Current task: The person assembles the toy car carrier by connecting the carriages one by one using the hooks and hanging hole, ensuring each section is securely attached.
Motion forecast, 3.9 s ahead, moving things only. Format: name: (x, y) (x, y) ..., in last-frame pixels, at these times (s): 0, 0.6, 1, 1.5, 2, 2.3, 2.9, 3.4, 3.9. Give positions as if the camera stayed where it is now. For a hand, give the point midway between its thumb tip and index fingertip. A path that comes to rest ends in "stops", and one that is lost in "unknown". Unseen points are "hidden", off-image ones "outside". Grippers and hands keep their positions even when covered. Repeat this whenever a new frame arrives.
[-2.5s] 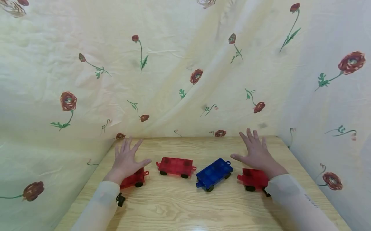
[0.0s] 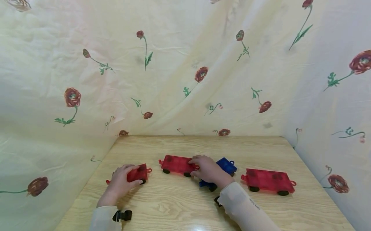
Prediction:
red toy carriage: (179, 164) (177, 167) (175, 169) stops

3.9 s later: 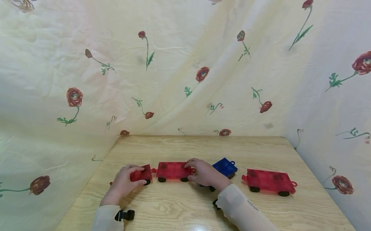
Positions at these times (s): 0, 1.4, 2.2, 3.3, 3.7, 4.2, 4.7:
red toy carriage: (134, 176) (132, 177) (132, 177) (125, 180) stops
red toy carriage: (174, 170) (173, 171) (174, 171) (168, 178) stops
blue toy carriage: (221, 170) (221, 170) (216, 174) (215, 178) stops
left hand: (152, 175) (157, 166) (185, 174) (180, 180) stops
right hand: (192, 173) (198, 172) (225, 173) (227, 182) (228, 183) stops

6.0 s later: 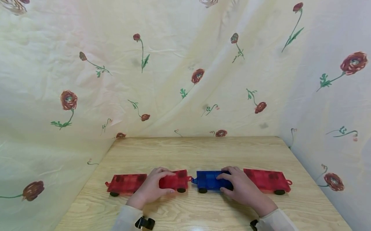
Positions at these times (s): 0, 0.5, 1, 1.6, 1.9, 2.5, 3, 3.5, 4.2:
right hand: (224, 185) (224, 185) (223, 185) (223, 186) (223, 185) (223, 186) (222, 187) (223, 187) (234, 177)

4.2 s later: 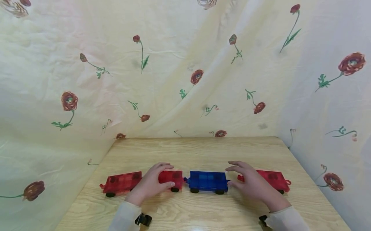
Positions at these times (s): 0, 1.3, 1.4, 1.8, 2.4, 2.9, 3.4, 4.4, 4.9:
red toy carriage: (123, 184) (123, 184) (123, 184) (123, 184) (125, 182) (128, 182) stops
red toy carriage: (165, 180) (165, 180) (165, 180) (165, 180) (168, 179) (171, 178) stops
blue toy carriage: (208, 181) (210, 181) (210, 181) (210, 180) (213, 177) (216, 175) (218, 174) (216, 175) (216, 177)
left hand: (181, 175) (224, 181) (224, 182) (226, 183) (228, 179) (231, 176) (233, 176) (232, 177) (232, 179)
right hand: (233, 177) (260, 180) (260, 180) (258, 179) stops

